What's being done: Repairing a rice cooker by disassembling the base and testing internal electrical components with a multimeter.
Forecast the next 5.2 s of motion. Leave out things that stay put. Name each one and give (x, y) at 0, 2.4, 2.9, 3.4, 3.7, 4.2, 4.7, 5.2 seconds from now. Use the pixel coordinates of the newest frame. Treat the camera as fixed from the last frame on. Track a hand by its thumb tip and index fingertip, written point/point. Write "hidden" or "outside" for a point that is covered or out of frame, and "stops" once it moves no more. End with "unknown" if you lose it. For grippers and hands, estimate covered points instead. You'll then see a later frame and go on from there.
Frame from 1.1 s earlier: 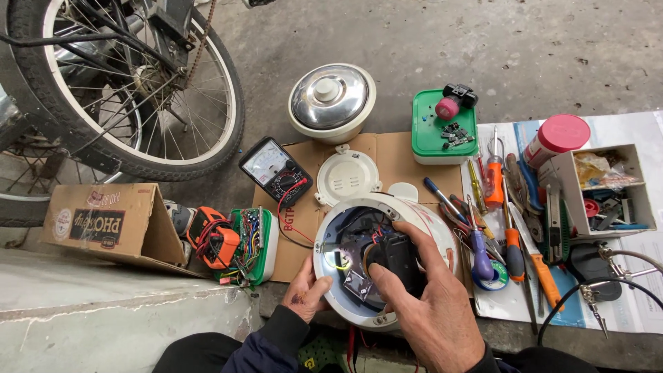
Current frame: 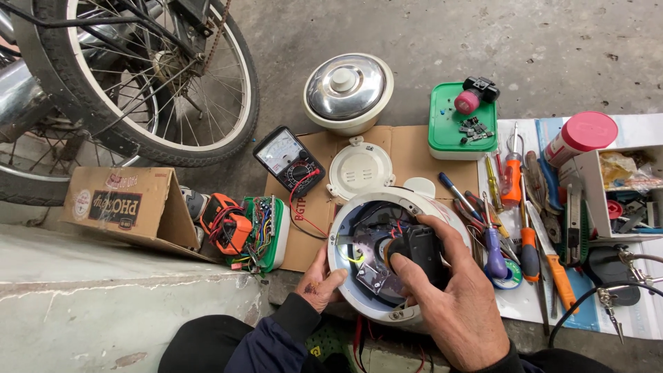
black headlamp flashlight with orange rim: (414, 254) (429, 249) (438, 248) (462, 241) (491, 236) stops
white rice cooker body with open base: (396, 256) (414, 233) stops
right hand: (399, 261)/(414, 220) (409, 256)/(426, 217) (415, 253)/(438, 215) (442, 242)/(467, 206) (470, 235)/(500, 200) (479, 232)/(506, 196) (473, 236)/(497, 199) (474, 236)/(497, 201)

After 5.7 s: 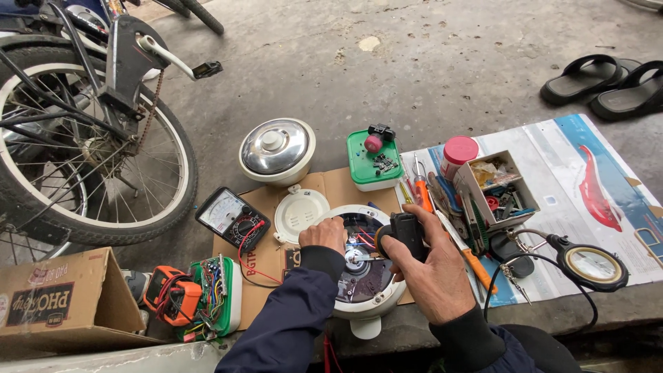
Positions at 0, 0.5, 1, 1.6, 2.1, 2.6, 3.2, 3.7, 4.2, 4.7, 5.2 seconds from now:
black headlamp flashlight with orange rim: (403, 237) (403, 237) (401, 236) (394, 238) (393, 239) (393, 239) (394, 239) (393, 242) (383, 253) (381, 247) (378, 242)
right hand: (387, 240)/(399, 209) (386, 240)/(399, 210) (384, 241)/(396, 211) (376, 242)/(391, 211) (376, 244)/(390, 211) (375, 243)/(390, 211) (378, 244)/(391, 212) (375, 255)/(391, 216) (370, 268)/(379, 228) (368, 262)/(380, 222) (364, 255)/(377, 217)

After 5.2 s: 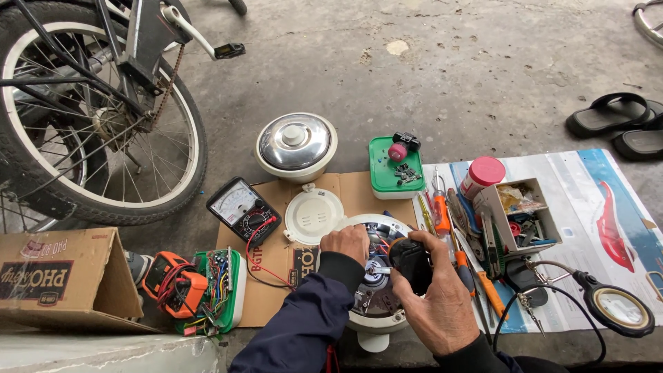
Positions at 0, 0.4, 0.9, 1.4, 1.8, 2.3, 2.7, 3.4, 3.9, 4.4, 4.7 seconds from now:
black headlamp flashlight with orange rim: (411, 263) (409, 262) (412, 265) (423, 262) (423, 261) (437, 252) (435, 255) (476, 304) outside outside (635, 369)
left hand: (356, 242)/(358, 240) (357, 237)/(359, 239) (358, 239)/(357, 239) (352, 239)/(351, 240) (357, 237)/(353, 239) (376, 250)/(391, 249) (393, 252)/(388, 249) (347, 330)/(352, 306) (388, 299)/(391, 281) (391, 266)/(386, 264) (399, 267)/(399, 267)
right hand: (395, 274)/(412, 237) (394, 274)/(410, 236) (396, 275)/(414, 237) (409, 273)/(428, 234) (410, 272)/(428, 233) (424, 260)/(446, 226) (423, 262)/(442, 227) (461, 312)/(484, 266) outside outside (615, 369)/(661, 344)

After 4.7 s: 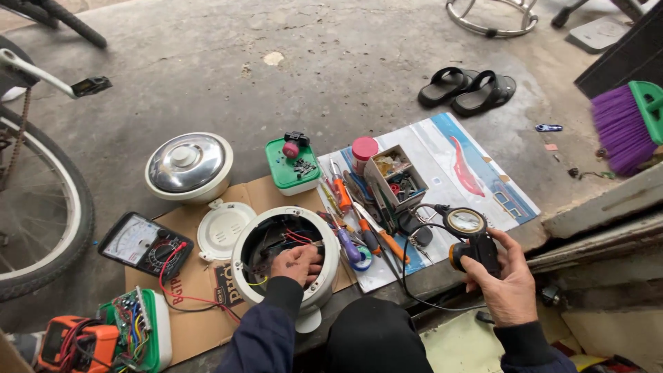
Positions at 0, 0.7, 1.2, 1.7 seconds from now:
black headlamp flashlight with orange rim: (476, 255) (375, 267) (379, 273) (382, 262)
right hand: (465, 260)/(487, 232) (369, 279)/(374, 248) (373, 284)/(382, 252) (393, 284)/(414, 251)

